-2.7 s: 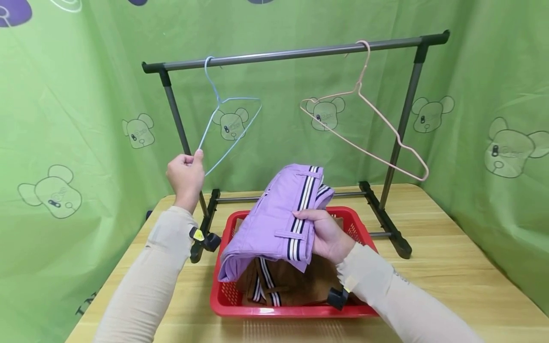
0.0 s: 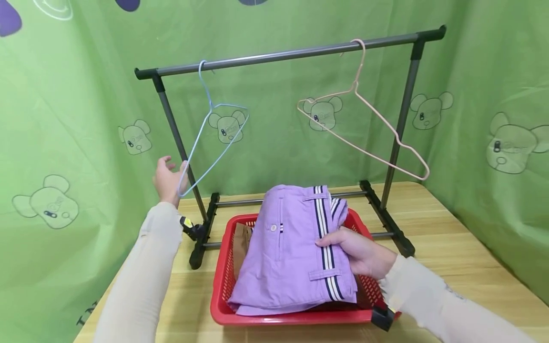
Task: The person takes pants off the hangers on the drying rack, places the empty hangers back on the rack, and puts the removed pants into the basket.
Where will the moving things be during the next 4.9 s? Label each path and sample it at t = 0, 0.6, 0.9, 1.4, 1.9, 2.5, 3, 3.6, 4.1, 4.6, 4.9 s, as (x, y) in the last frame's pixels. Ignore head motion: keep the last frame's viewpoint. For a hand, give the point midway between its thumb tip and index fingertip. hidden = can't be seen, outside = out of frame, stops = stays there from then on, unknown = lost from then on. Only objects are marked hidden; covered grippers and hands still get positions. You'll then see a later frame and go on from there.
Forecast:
folded purple pants: (293, 251) (300, 256) (300, 256) (282, 245) (265, 240) (287, 254) (300, 261) stops
left hand: (194, 159) (198, 147) (198, 147) (197, 150) stops
right hand: (325, 238) (336, 249) (335, 249) (302, 232) (286, 227) (313, 232) (334, 249) (343, 240) (327, 239) (327, 251) (328, 252)

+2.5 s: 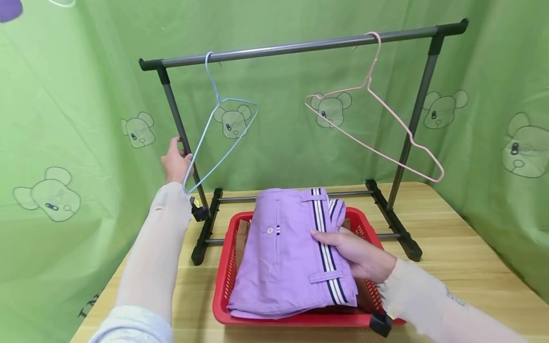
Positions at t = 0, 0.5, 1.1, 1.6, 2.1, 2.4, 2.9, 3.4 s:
folded purple pants: (293, 254) (305, 261) stops
right hand: (320, 233) (340, 250) (350, 241) (333, 240) (333, 252) (333, 252) (356, 250) unknown

